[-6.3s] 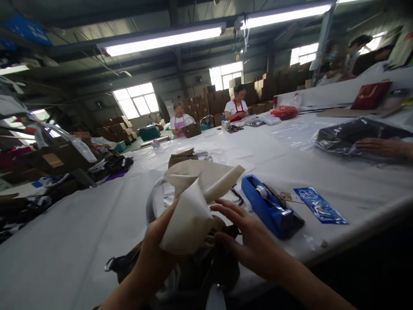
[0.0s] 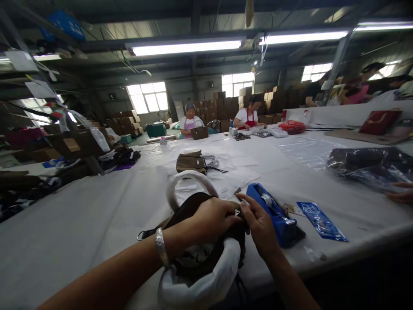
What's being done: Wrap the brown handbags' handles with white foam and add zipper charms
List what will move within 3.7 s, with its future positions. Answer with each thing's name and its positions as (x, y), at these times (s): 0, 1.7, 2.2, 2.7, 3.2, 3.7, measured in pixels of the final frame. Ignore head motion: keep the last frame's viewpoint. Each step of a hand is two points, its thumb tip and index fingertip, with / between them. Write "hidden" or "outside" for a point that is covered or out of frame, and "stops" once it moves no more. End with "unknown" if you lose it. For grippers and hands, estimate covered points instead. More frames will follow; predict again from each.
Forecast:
brown handbag with white-wrapped handles: (200, 241) hidden (204, 236) (202, 237) (210, 234) (209, 235)
left hand: (239, 219)/(234, 220) (150, 246)/(136, 216) (153, 228)/(165, 218) unknown

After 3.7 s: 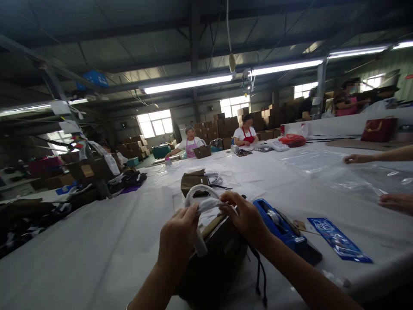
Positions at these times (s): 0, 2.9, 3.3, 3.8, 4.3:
brown handbag with white-wrapped handles: (213, 254) (181, 247) (168, 257) stops
serrated white foam strip: hidden (220, 201) (230, 242) (236, 254) (249, 253)
left hand: (197, 214)/(199, 204) (171, 226)/(159, 213) (220, 239)/(233, 231) (222, 242)/(230, 236) (234, 253)/(242, 256)
right hand: (223, 207)/(220, 202) (223, 207)/(222, 209) (229, 246)/(235, 265) (244, 258)/(237, 269) (254, 262)/(239, 257)

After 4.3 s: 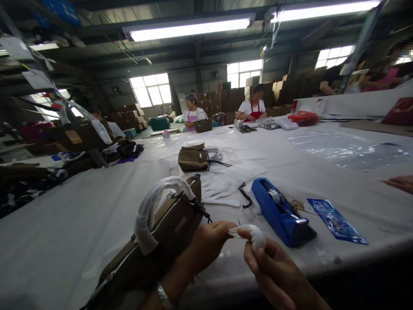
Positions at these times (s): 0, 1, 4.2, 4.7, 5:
left hand: (232, 232)/(240, 234) (252, 265)/(256, 239) unknown
right hand: (256, 247)/(237, 237) (235, 247)/(229, 255) unknown

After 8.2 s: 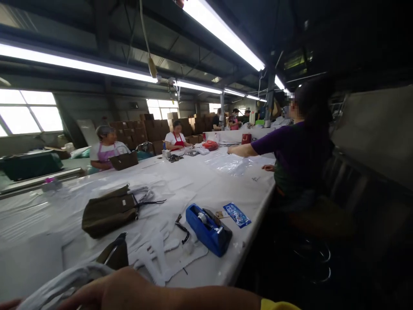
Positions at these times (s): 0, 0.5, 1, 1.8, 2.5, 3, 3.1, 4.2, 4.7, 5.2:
dark flower charm with cord: (149, 307) (149, 307) (149, 307) (149, 307) (149, 307) (149, 307) (149, 307) (149, 307) outside outside

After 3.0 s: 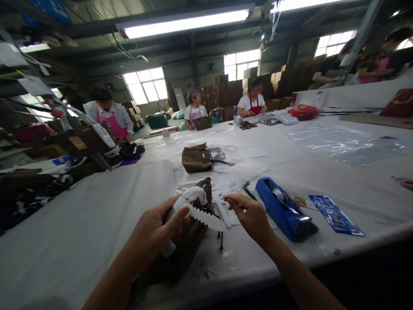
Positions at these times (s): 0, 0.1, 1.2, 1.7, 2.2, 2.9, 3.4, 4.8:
brown handbag with white-wrapped handles: (181, 237) (182, 235) (183, 225) stops
serrated white foam strip: (201, 215) (192, 208) (173, 235) stops
dark flower charm with cord: (220, 236) (220, 236) (220, 236) (228, 251) (223, 251) (218, 244) (219, 248) (219, 250)
right hand: (230, 201)/(224, 198) (232, 206)/(226, 205) (238, 222)/(231, 220) (281, 235)/(279, 224) (234, 247)/(230, 248) (223, 251)/(221, 258) (234, 237)/(229, 234) (228, 236)/(221, 233)

